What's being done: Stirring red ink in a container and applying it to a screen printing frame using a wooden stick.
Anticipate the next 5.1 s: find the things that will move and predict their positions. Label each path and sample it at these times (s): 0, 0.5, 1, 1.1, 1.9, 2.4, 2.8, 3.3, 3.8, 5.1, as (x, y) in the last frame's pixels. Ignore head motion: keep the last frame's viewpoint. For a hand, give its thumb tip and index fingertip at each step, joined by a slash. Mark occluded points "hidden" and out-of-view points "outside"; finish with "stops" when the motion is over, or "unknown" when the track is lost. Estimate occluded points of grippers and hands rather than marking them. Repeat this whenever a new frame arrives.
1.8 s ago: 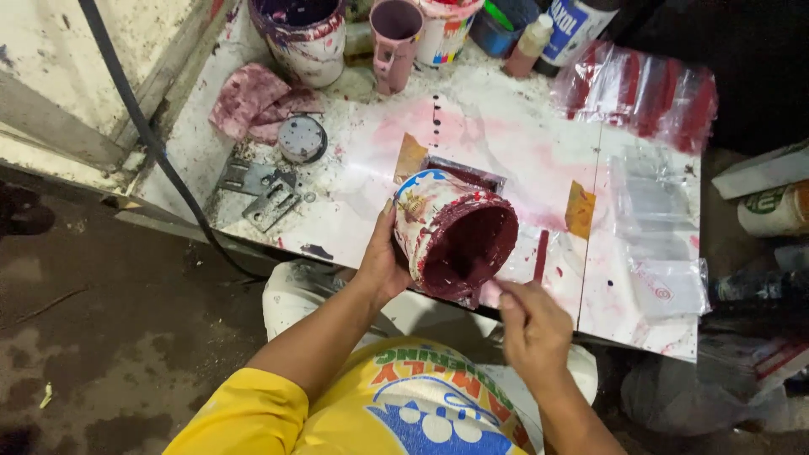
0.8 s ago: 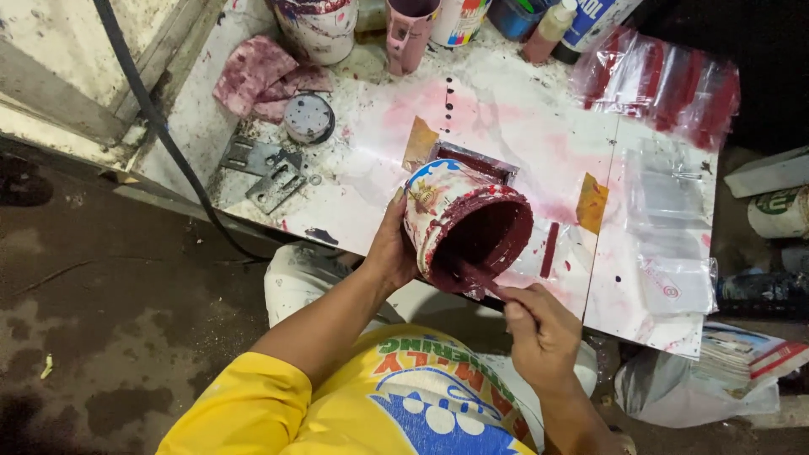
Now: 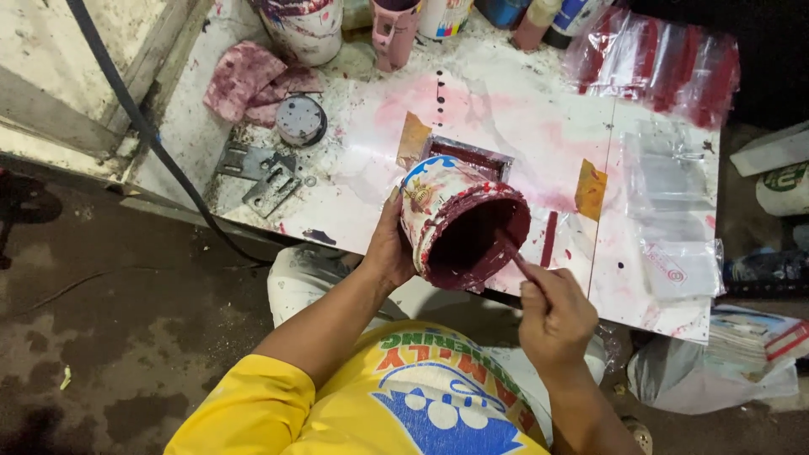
ink-stained white plastic tub: (464, 224) (462, 220) (462, 220) (462, 220) (462, 220) (461, 220) (461, 219) (459, 221) (464, 223) (437, 197)
ink-coated wooden stick: (521, 262) (494, 276) (506, 267) (492, 276) (507, 264) (509, 262) (506, 263) (503, 264) (483, 271) (530, 237)
left hand: (399, 192)/(433, 188) (399, 190)/(430, 185) (397, 190)/(433, 193) (397, 190)/(433, 192) (398, 192)/(433, 190) (395, 191)/(432, 187) (396, 187)/(431, 189) (394, 189)/(430, 191) (397, 188)/(437, 192) (368, 175)/(406, 171)
right hand: (528, 283)/(529, 265) (520, 294)/(510, 281) (519, 285)/(514, 271) (517, 291)/(507, 280) (519, 283)/(513, 267) (527, 281)/(519, 264) (522, 277)/(511, 270) (533, 280)/(516, 273) (502, 285)/(491, 277) (609, 268)/(588, 259)

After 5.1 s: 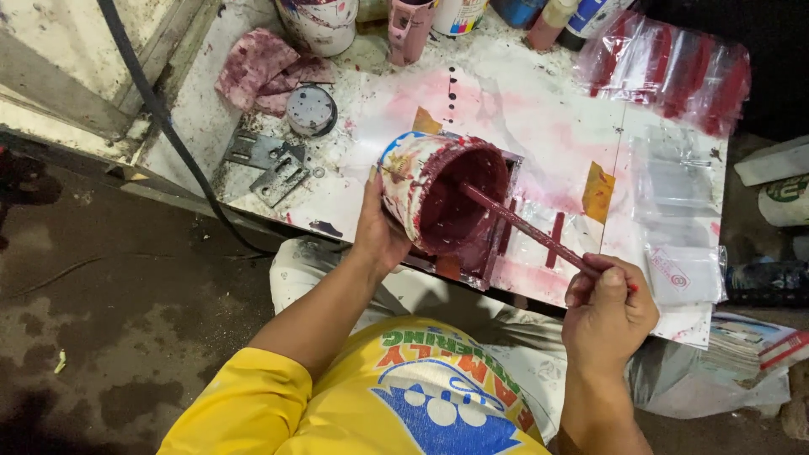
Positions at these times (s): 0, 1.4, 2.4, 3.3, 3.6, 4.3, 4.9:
ink-stained white plastic tub: (445, 192) (395, 165) (392, 167) (395, 171) (396, 170) (397, 170) (447, 155)
ink-coated wooden stick: (537, 235) (544, 207) (510, 198) (501, 201) (500, 198) (504, 198) (489, 208)
left hand: (377, 166)/(415, 165) (330, 156)/(368, 148) (328, 156)/(365, 149) (327, 158)/(367, 147) (328, 159)/(368, 149) (331, 160)/(371, 151) (377, 138)/(419, 139)
right hand: (615, 269)/(594, 259) (601, 237)/(588, 230) (548, 216)/(540, 213) (527, 221)/(522, 219) (527, 219)/(522, 216) (531, 218)/(526, 216) (516, 245)/(525, 211)

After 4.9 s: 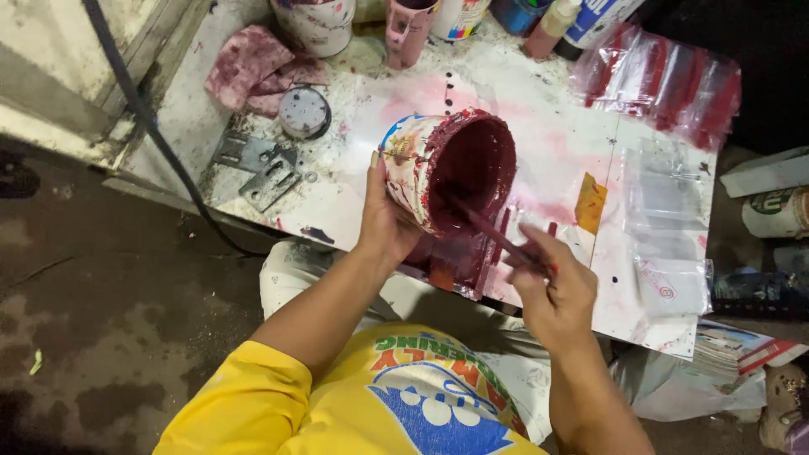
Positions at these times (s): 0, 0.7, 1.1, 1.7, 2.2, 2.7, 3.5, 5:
ink-stained white plastic tub: (449, 172) (536, 75) (530, 71) (522, 77) stops
ink-coated wooden stick: (496, 235) (548, 123) (557, 85) stops
small orange-red squeegee: (441, 274) (441, 274) (441, 274) (434, 275) (438, 269) (451, 249) (471, 162) (474, 180)
left hand: (377, 152)/(419, 152) (463, 73)/(470, 64) (471, 74)/(488, 80) (403, 220)/(402, 199) (419, 264)/(410, 231) (418, 271)/(411, 231) stops
right hand: (517, 266)/(526, 232) (536, 141)/(541, 139) (540, 117)/(546, 105) (433, 292)/(440, 269) (436, 280)/(438, 274) (449, 255)/(456, 249) (472, 163)/(473, 161) (479, 176)/(488, 164)

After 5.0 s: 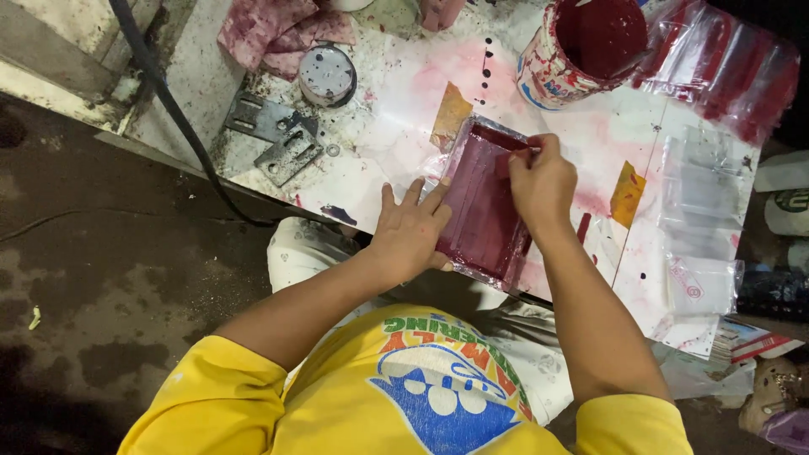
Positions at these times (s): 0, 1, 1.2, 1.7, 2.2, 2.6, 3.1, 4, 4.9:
small orange-red squeegee: (508, 164) (518, 146) (509, 147) (472, 256) (498, 212) (506, 164) (522, 155) (510, 147) (473, 252)
right hand: (516, 161)/(528, 148) (519, 150)/(523, 143) (510, 151)/(515, 152) (475, 260)/(485, 271) (493, 215)/(493, 209) (514, 164)/(526, 153) (522, 163)/(531, 153) (515, 153)/(519, 149) (473, 260)/(483, 259)

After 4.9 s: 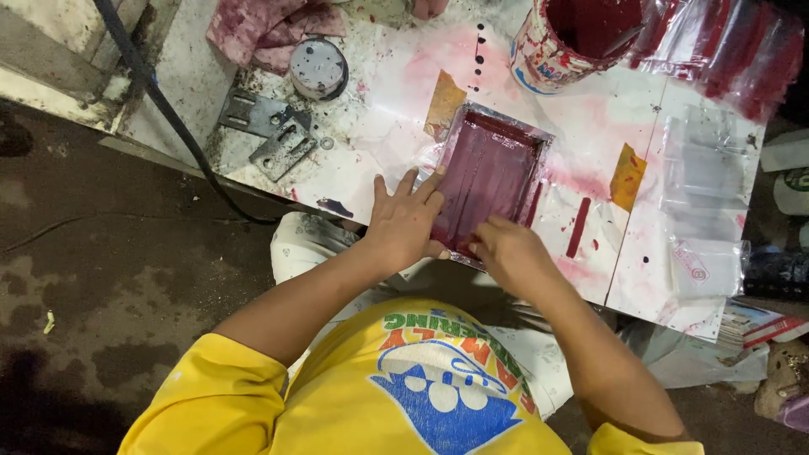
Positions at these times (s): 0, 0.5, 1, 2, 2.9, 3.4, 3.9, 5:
small orange-red squeegee: (471, 241) (508, 163) (511, 142) (512, 139) (469, 244) (502, 193) (508, 142) (485, 121)
left hand: (443, 251)/(438, 205) (443, 253)/(437, 209) (441, 253)/(437, 206) (440, 252)/(437, 206) (442, 252)/(436, 207) (444, 254)/(438, 209) (442, 253)/(437, 208) (443, 253)/(447, 180)
right hand: (471, 249)/(481, 248) (519, 156)/(519, 152) (506, 147)/(517, 137) (518, 137)/(524, 118) (470, 249)/(481, 260) (513, 183)/(517, 179) (508, 147)/(518, 139) (495, 124)/(499, 119)

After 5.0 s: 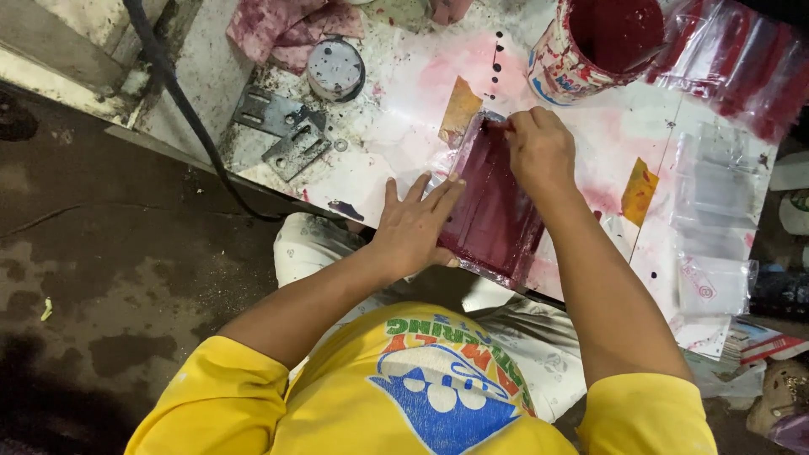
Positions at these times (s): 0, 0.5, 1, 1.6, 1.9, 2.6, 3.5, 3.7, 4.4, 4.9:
small orange-red squeegee: (501, 128) (462, 245) (519, 196) (527, 150) (527, 146) (485, 255) (528, 157) (526, 154) (525, 148) (521, 142)
right hand: (510, 131)/(515, 127) (464, 248)/(470, 253) (521, 188)/(524, 182) (529, 153)/(536, 144) (532, 146)/(538, 123) (487, 257)/(493, 267) (521, 162)/(536, 153) (521, 162)/(532, 151) (520, 156)/(531, 147) (528, 144)/(532, 139)

